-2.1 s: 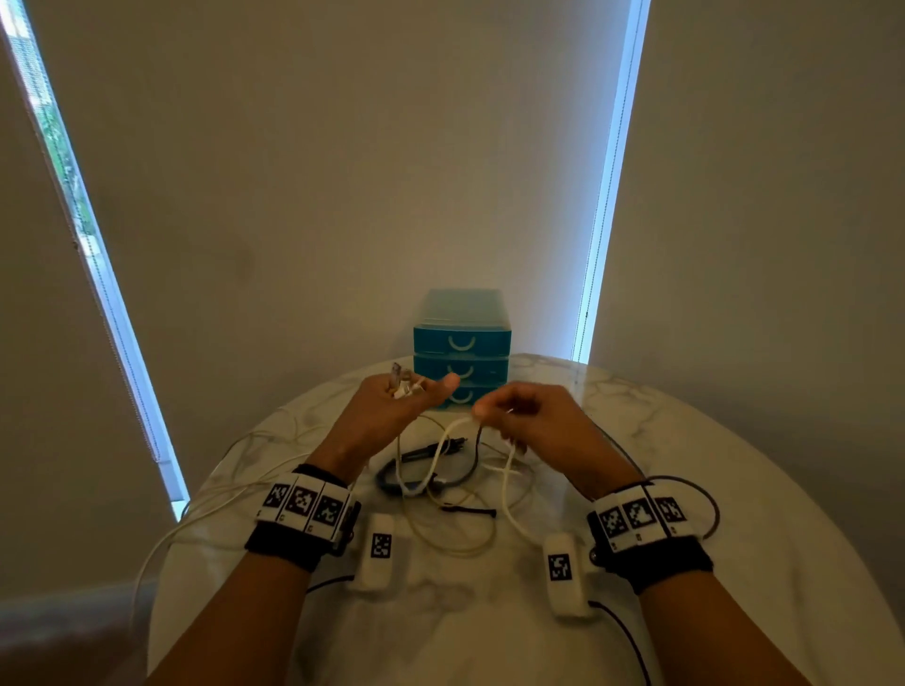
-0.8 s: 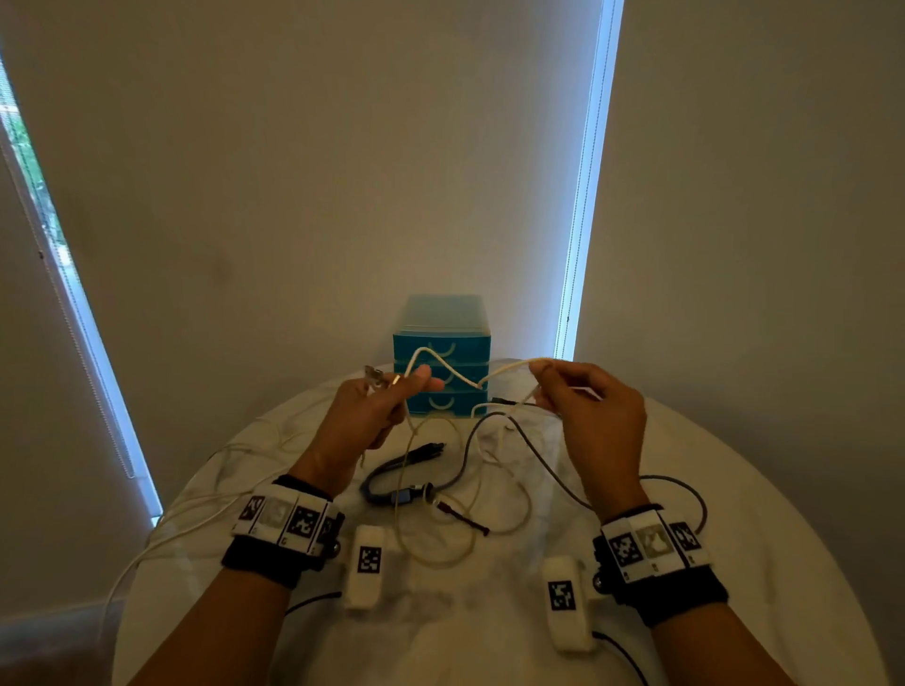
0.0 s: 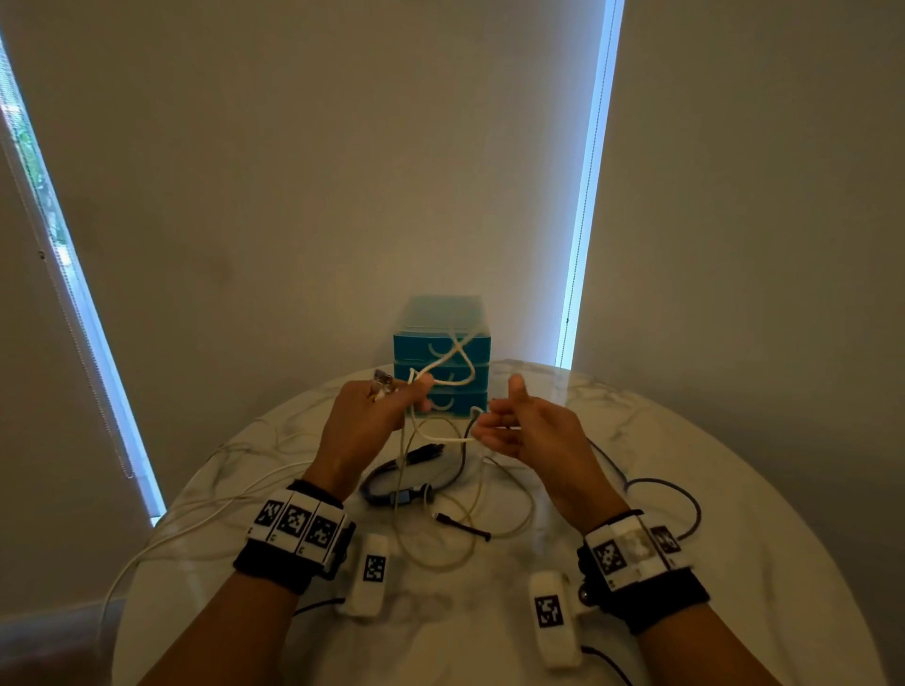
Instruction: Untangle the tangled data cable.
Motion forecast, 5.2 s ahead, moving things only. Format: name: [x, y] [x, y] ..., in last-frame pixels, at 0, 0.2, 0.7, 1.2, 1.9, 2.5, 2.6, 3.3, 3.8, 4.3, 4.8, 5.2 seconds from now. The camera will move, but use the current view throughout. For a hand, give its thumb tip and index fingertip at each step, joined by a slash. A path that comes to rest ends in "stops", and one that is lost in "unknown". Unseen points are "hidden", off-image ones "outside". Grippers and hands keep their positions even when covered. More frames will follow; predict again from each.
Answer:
bundle of white data cables: [383, 386] [370, 376] [348, 369] [299, 360] [306, 364] [350, 370] [364, 374] [370, 371] [327, 357] [241, 367] [250, 364] [344, 370]
white data cable: [455, 379] [432, 367] [411, 385] [397, 366] [398, 376] [427, 375] [433, 385] [461, 392] [440, 382] [360, 375] hidden hidden
left hand: [426, 375]/[427, 405] [415, 371]/[414, 405] [389, 348]/[399, 383] [319, 331]/[347, 349] [330, 332]/[358, 354] [379, 347]/[399, 373] [395, 356]/[411, 382] [402, 347]/[419, 368] [362, 333]/[369, 350] [237, 327]/[284, 347] [249, 327]/[277, 341] [366, 344]/[381, 370]
right hand: [517, 377]/[493, 404] [498, 424]/[499, 408] [476, 438]/[473, 430] [515, 468]/[496, 455] [500, 467]/[497, 470] [514, 397]/[487, 403] [477, 415]/[449, 418] [489, 387]/[471, 397] [487, 395]/[474, 390] [621, 288]/[629, 271] [445, 336]/[432, 343] [391, 428]/[374, 391]

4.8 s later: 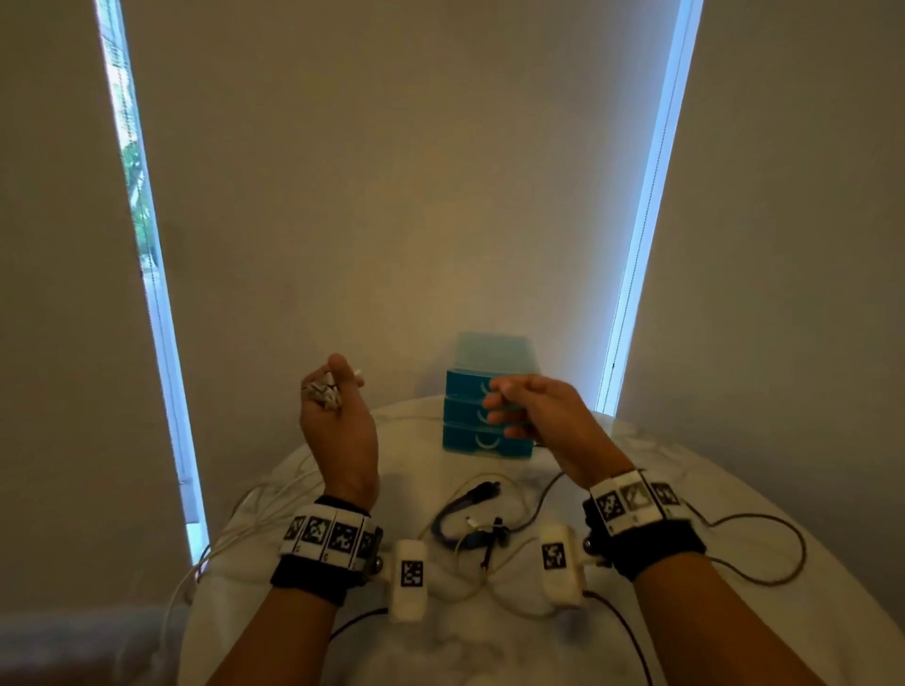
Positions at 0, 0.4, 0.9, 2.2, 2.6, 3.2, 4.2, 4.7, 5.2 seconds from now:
bundle of white data cables: [325, 393] [410, 406] [420, 413] [463, 447] [477, 471] [412, 416] [436, 428] [427, 432] [462, 462]
thin beige data cable: [488, 569] [488, 569] [509, 570] [547, 447] [545, 430] [500, 416] [509, 435] [485, 434] [518, 472]
left hand: [330, 359]/[349, 372] [433, 382]/[443, 408] [442, 391]/[448, 424] [501, 442]/[499, 453] [522, 479]/[513, 491] [447, 394]/[451, 410] [470, 413]/[472, 434] [440, 396]/[462, 424] [514, 455]/[499, 488]
right hand: [508, 380]/[493, 385] [448, 466]/[433, 428] [503, 551]/[504, 535] [600, 428]/[595, 402] [614, 425]/[599, 410] [481, 565]/[471, 537] [546, 461]/[539, 440] [488, 489]/[483, 472] [522, 460]/[538, 414]

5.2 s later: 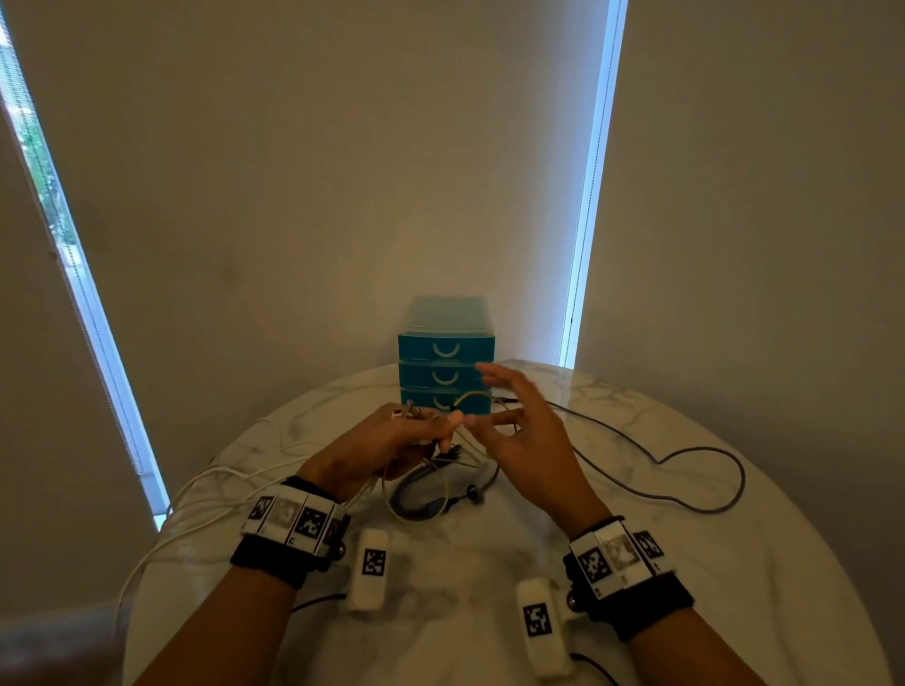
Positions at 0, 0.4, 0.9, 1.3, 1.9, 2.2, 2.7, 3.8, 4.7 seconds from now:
bundle of white data cables: [406, 420] [348, 374] [389, 425] [384, 393] [271, 357] [255, 358] [370, 380] [394, 409] [395, 402]
thin beige data cable: [460, 424] [473, 395] [478, 405] [447, 396] [446, 341] [332, 378] hidden hidden hidden
dark multi-head charging cable: [479, 492] [479, 492] [479, 492] [479, 492] [479, 492] [479, 492] [479, 492] [479, 492] [508, 466]
left hand: [457, 408]/[444, 443] [392, 354]/[396, 370] [429, 433]/[396, 454] [434, 389]/[432, 397] [282, 316]/[313, 340] [251, 316]/[289, 336] [344, 335]/[390, 387] [385, 341]/[412, 409] [425, 389]/[420, 421]
right hand: [466, 413]/[480, 366] [565, 392]/[558, 382] [581, 366]/[573, 352] [490, 375]/[471, 414] [578, 312]/[582, 307] [317, 337]/[323, 302] [423, 377]/[411, 371] [470, 493]/[463, 465] [531, 414]/[531, 406]

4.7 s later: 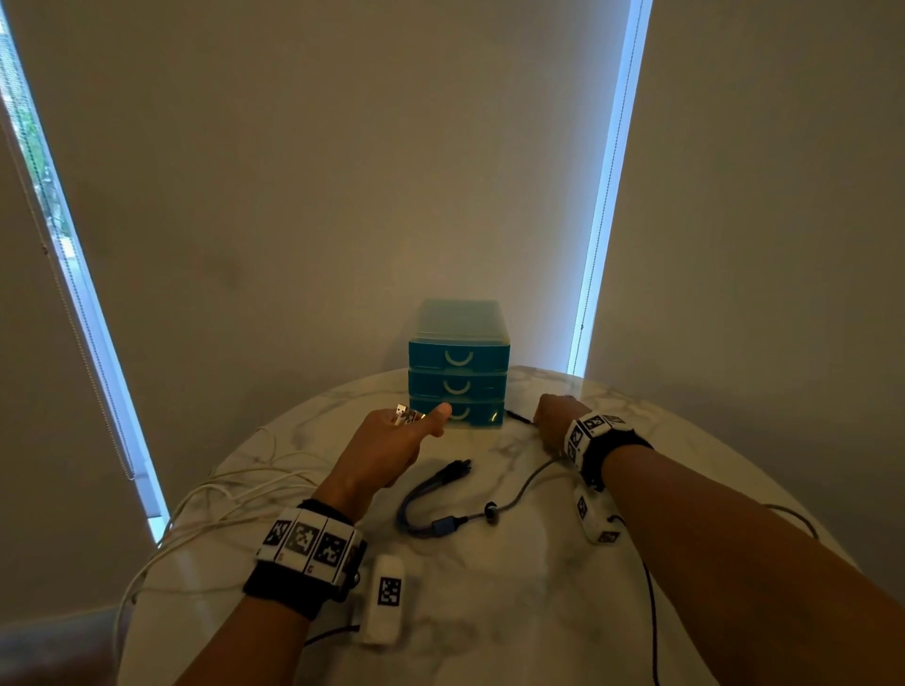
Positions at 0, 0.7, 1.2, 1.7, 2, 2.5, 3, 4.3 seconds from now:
bundle of white data cables: [409, 416] [400, 406] [338, 391] [309, 400] [332, 395] [272, 377] [343, 376] [422, 443]
dark multi-head charging cable: [526, 485] [482, 524] [503, 442] [506, 440] [459, 485] [504, 478] [479, 550] [494, 567]
left hand: [442, 403]/[434, 437] [413, 364]/[441, 404] [368, 357]/[382, 384] [309, 359]/[341, 402] [345, 353]/[367, 392] [326, 348]/[310, 375] [386, 351]/[373, 365] [465, 460]/[434, 474]
right hand: [545, 427]/[545, 418] [441, 460]/[433, 449] [519, 448]/[521, 440] [523, 450]/[525, 461] [467, 459]/[454, 496] [520, 470]/[541, 487] [494, 576]/[483, 544] [511, 418]/[499, 431]

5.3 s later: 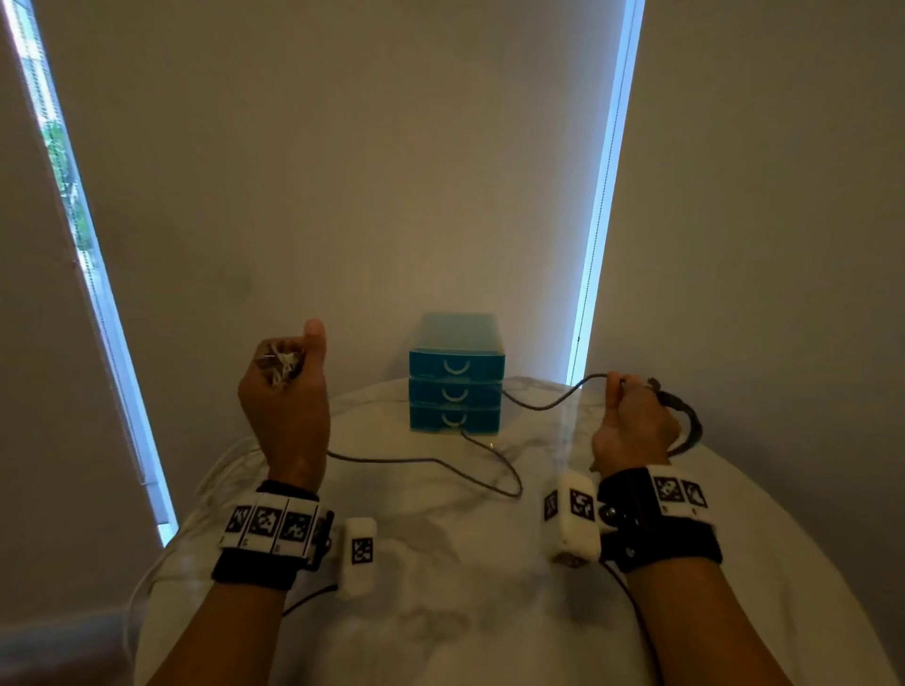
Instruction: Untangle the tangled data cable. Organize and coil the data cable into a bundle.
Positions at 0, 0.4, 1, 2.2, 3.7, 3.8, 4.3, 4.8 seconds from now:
bundle of white data cables: [283, 365] [295, 374] [442, 427] [477, 444] [478, 475] [471, 495] [428, 474] [444, 477]
dark multi-head charging cable: [495, 453] [253, 296] hidden hidden hidden hidden hidden hidden
left hand: [313, 326]/[317, 356] [325, 333]/[326, 366] [427, 359]/[456, 431] [487, 414]/[482, 446] [519, 509]/[500, 474] [510, 534]/[490, 520] [344, 489]/[295, 494] [326, 497]/[329, 428]
right hand: [626, 380]/[627, 378] [379, 305]/[371, 289] [477, 420]/[469, 407] [476, 436]/[481, 440] [511, 418]/[500, 452] [512, 421]/[521, 469] [591, 415]/[588, 463] [571, 423]/[589, 472]

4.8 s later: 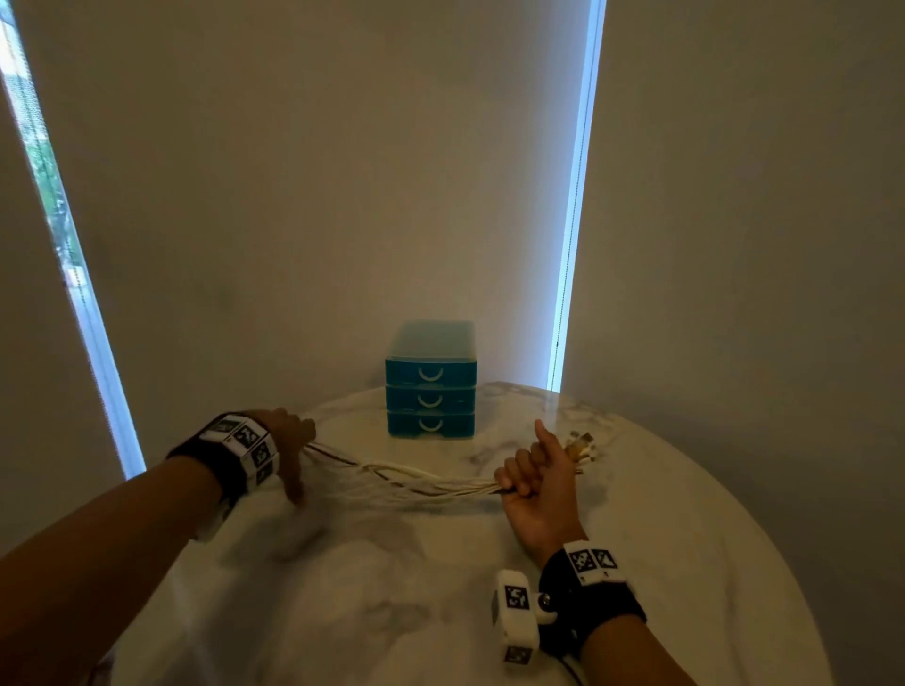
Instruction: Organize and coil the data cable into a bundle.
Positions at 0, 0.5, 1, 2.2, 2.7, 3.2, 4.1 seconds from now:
bundle of white data cables: [413, 480] [481, 482] [496, 484] [501, 467] [460, 461] [444, 436] [410, 486]
left hand: [302, 501]/[307, 435] [496, 415]/[493, 499] [487, 466]/[472, 495] [493, 442]/[468, 472] [484, 438]/[471, 469] [414, 410]/[383, 458] [401, 476]/[383, 488]
right hand: [530, 425]/[547, 471] [537, 413]/[544, 461] [587, 423]/[557, 456] [569, 410]/[566, 435] [484, 415]/[467, 442] [501, 406]/[516, 452] [410, 450]/[416, 465]

